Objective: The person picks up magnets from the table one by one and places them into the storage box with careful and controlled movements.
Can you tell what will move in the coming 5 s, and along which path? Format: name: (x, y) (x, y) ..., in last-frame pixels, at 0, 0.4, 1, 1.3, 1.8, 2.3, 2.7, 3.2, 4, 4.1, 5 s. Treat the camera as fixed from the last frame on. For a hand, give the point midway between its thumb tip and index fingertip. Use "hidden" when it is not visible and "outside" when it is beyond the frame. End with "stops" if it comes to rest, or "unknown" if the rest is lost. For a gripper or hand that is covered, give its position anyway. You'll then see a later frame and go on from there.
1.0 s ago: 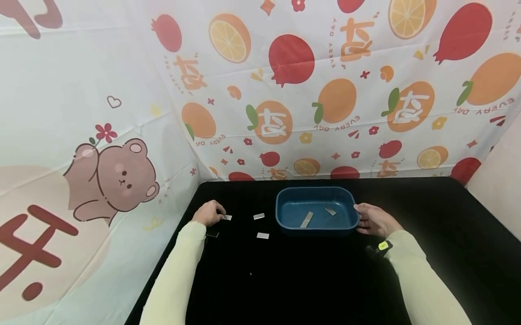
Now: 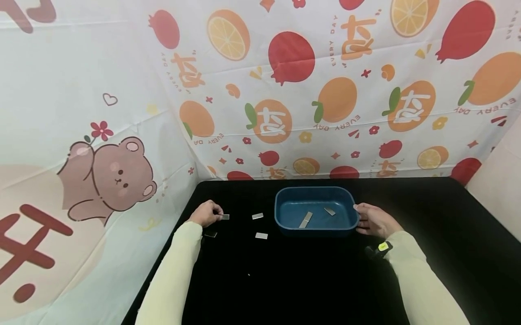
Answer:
small silver rectangular magnet: (225, 217) (224, 217) (224, 217) (225, 214) (236, 201) (248, 196) (254, 198) (261, 199) (265, 202) (266, 202) (275, 197)
left hand: (206, 219) (207, 220) (207, 219) (207, 219) (219, 204) (232, 200) (237, 201) (244, 202) (249, 204) (249, 204) (257, 199)

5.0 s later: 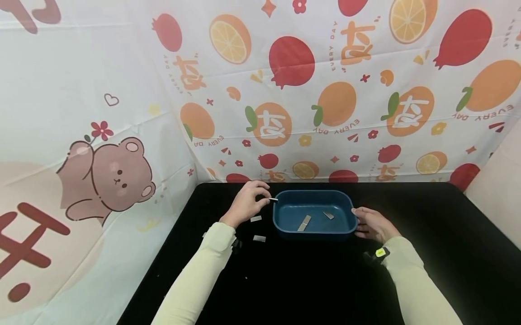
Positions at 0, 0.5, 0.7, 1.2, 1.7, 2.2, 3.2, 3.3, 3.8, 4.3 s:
small silver rectangular magnet: (274, 200) (280, 195) (282, 195) (280, 195) (282, 196) (283, 193) (290, 195) (291, 195) (291, 196) (292, 199)
left hand: (256, 201) (262, 197) (264, 196) (263, 195) (264, 195) (267, 192) (273, 194) (275, 193) (275, 195) (277, 198)

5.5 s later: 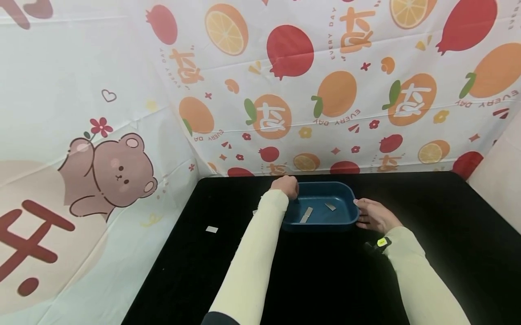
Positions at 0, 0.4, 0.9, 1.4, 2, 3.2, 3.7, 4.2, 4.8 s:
left hand: (283, 197) (280, 196) (281, 198) (279, 197) (266, 187) (226, 199) (210, 207) (193, 213) (192, 217)

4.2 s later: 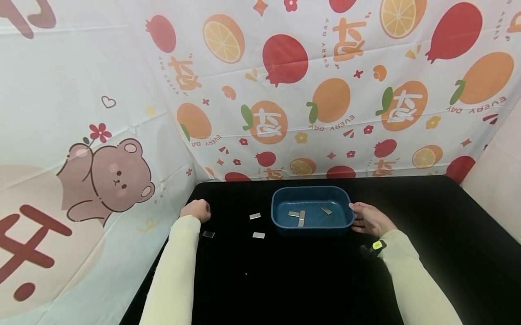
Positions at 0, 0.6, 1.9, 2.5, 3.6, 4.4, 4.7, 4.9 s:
small silver rectangular magnet: (208, 234) (208, 234) (209, 234) (210, 233) (208, 231) (209, 225) (212, 222) (214, 223)
left hand: (190, 217) (189, 221) (192, 235) (192, 237) (189, 239) (191, 233) (194, 230) (196, 231)

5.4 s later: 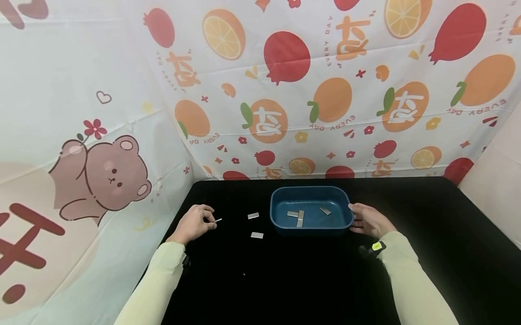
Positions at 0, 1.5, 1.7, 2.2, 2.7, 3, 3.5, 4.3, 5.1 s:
small silver rectangular magnet: (217, 220) (220, 218) (220, 216) (230, 211) (242, 210) (246, 209) (249, 209) (269, 205) (278, 203)
left hand: (200, 228) (202, 224) (202, 223) (213, 218) (224, 214) (228, 213) (231, 213) (252, 210) (260, 208)

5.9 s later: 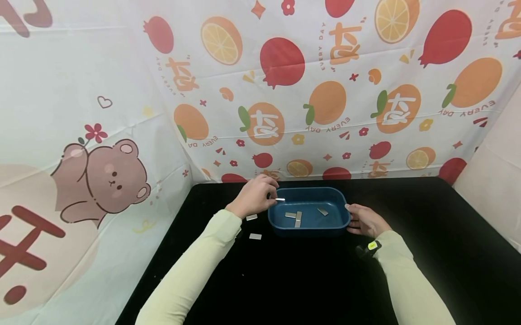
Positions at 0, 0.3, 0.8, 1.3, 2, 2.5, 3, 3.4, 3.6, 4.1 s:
small silver rectangular magnet: (280, 200) (284, 199) (287, 197) (298, 199) (304, 195) (305, 202) (309, 203) (310, 205) (311, 206) (313, 208)
left hand: (262, 203) (267, 204) (269, 200) (280, 199) (287, 195) (288, 200) (295, 202) (297, 203) stops

